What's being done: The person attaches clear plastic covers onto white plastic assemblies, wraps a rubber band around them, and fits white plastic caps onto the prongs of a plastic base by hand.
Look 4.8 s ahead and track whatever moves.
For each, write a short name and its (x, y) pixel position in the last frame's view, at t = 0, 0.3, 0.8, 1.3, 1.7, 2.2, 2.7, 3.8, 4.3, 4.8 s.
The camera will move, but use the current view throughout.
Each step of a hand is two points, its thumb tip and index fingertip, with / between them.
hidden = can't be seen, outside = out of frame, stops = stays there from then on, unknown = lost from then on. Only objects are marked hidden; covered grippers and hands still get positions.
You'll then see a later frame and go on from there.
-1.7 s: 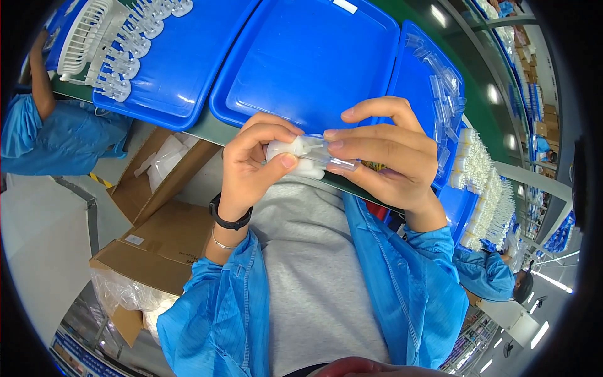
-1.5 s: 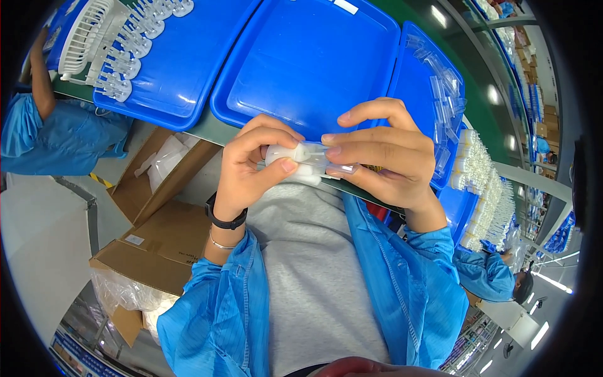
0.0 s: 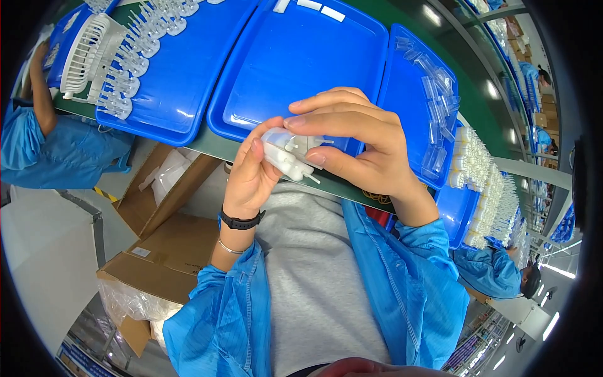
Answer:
white plastic pronged assembly: (286, 154) (282, 150) (280, 148) (299, 158) (303, 153) (300, 150) (298, 148) (301, 157) (302, 159) (297, 161)
clear plastic cover: (303, 141) (299, 140) (287, 136) hidden hidden hidden hidden hidden hidden hidden
clear plastic cover: hidden hidden hidden hidden (432, 90) (396, 81) (349, 134) (333, 147) (331, 144) (333, 141)
left hand: (248, 137)/(278, 119) (249, 153)/(268, 121) (254, 154)/(260, 124) (286, 163)/(291, 127) (296, 167)/(294, 131) unknown
right hand: (311, 159)/(298, 130) (320, 152)/(316, 133) (300, 165)/(297, 122) (320, 191)/(310, 162) (429, 93)/(437, 88) (405, 98)/(401, 82) (373, 129)/(360, 124) (344, 155)/(337, 132) (339, 153)/(336, 130) (344, 155)/(340, 135)

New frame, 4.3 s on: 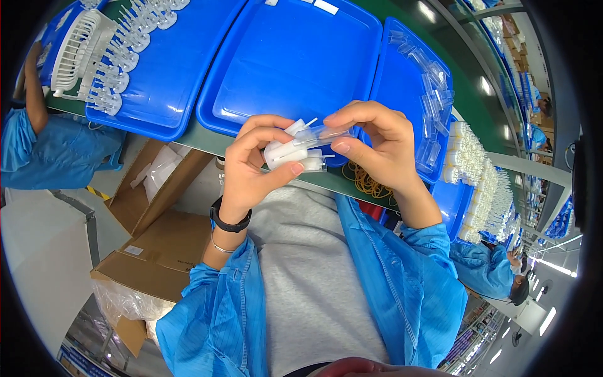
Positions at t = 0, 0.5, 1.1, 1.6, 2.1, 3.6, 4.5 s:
white plastic pronged assembly: (293, 152) (288, 154) (291, 156) (289, 156) (289, 161) (281, 140) (279, 136)
clear plastic cover: (323, 136) (325, 133) (324, 142) (319, 141) (319, 149) (306, 127) (289, 127)
left hand: (300, 164)/(294, 139) (288, 156)/(287, 136) (287, 156)/(294, 142) (285, 157)/(293, 142) (285, 162)/(291, 146) (248, 136)/(271, 105) (250, 147)/(253, 111)
right hand: (332, 145)/(328, 121) (336, 148)/(333, 127) (338, 155)/(327, 136) (327, 153)/(323, 132) (331, 159)/(325, 138) (314, 139)/(309, 113) (314, 149)/(311, 121)

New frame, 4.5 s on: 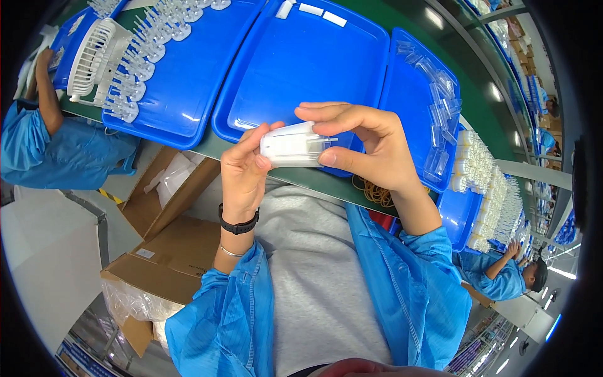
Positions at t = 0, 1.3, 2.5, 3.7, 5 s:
white plastic pronged assembly: (290, 147) (304, 178) (316, 169) (308, 156) (308, 156)
clear plastic cover: (300, 139) (308, 173) hidden hidden hidden
clear plastic cover: hidden hidden hidden (409, 56) (344, 141)
left hand: (263, 157)/(266, 123) (286, 189)/(285, 156) (294, 180)/(293, 155) (291, 159)/(298, 134) (301, 166)/(297, 145)
right hand: (323, 160)/(320, 134) (331, 186)/(327, 154) (340, 168)/(332, 156) (415, 69)/(408, 59) (349, 152)/(354, 127)

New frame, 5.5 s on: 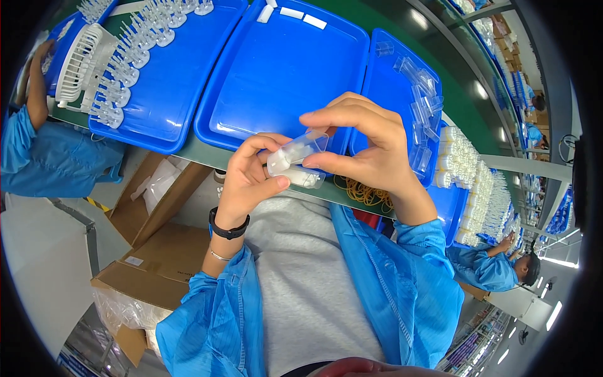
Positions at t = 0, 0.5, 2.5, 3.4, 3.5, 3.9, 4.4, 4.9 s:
white plastic pronged assembly: (292, 164) (286, 159) (274, 162) (275, 156) (276, 157) (278, 157) (279, 156) (283, 158)
clear plastic cover: (307, 146) (309, 152) (303, 149) (314, 133) (315, 132) (314, 136) (294, 143) (298, 149)
left hand: (288, 180)/(281, 149) (281, 168)/(275, 146) (280, 164)/(274, 148) (247, 169)/(253, 133) (247, 170)/(255, 135) (260, 174)/(255, 139) (261, 170)/(258, 136) (266, 167)/(264, 139)
right hand: (308, 164)/(309, 123) (317, 167)/(320, 134) (312, 157)/(319, 134) (322, 144)/(328, 115) (324, 140)/(329, 114) (320, 142)/(326, 117) (300, 172)/(299, 123) (296, 174)/(300, 129)

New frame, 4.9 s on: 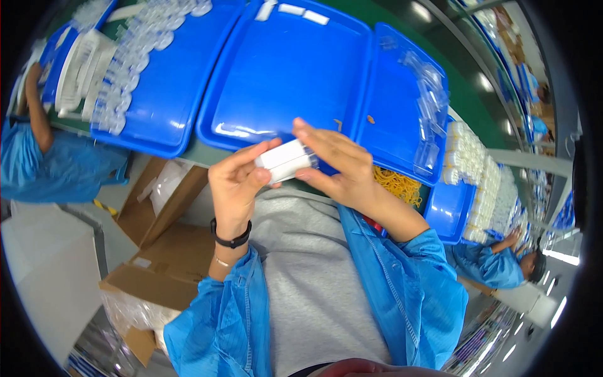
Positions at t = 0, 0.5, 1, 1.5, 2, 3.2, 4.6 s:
white plastic pronged assembly: (285, 161) (298, 164) (296, 162) (304, 164) (293, 159) (295, 167) (291, 167)
clear plastic cover: hidden hidden (420, 102) (372, 112) (342, 143) (325, 164) (324, 161)
left hand: (267, 171)/(265, 142) (278, 168)/(279, 142) (286, 175)/(287, 142) (299, 185)/(293, 149) (298, 179)/(284, 144) (299, 176)/(295, 155) (296, 173)/(289, 158)
right hand: (299, 176)/(300, 131) (338, 175)/(330, 136) (417, 110)/(425, 108) (389, 111)/(371, 106) (351, 149)/(338, 130) (320, 181)/(322, 151) (326, 173)/(328, 150)

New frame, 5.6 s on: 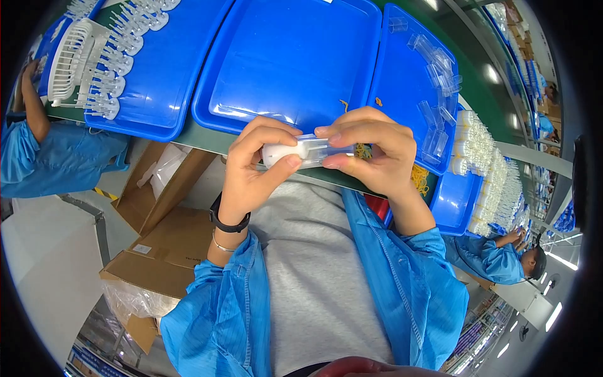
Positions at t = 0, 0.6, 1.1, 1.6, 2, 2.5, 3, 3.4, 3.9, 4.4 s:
white plastic pronged assembly: (290, 154) (293, 140) (287, 140) (288, 133) (293, 138) (297, 134) (307, 146) stops
clear plastic cover: (327, 149) (323, 131) (310, 135) (312, 127) (303, 131) hidden hidden hidden hidden hidden
clear plastic cover: (427, 114) (427, 114) (427, 114) (427, 114) (427, 114) (427, 114) (433, 113) (407, 110) (350, 131) (347, 141)
left hand: (298, 159)/(295, 141) (280, 153)/(280, 116) (275, 144)/(275, 111) (265, 146)/(265, 106) (275, 149)/(275, 112) (269, 143)/(269, 121) (294, 152)/(298, 124) (293, 150)/(300, 124) (301, 158)/(304, 125) (306, 159)/(308, 129)
right hand: (327, 165)/(336, 140) (323, 134)/(314, 110) (320, 143)/(310, 110) (328, 135)/(328, 117) (320, 138)/(318, 123) (313, 157)/(320, 123) (426, 116)/(436, 106) (407, 117)/(405, 106) (366, 123)/(357, 116) (348, 153)/(345, 133)

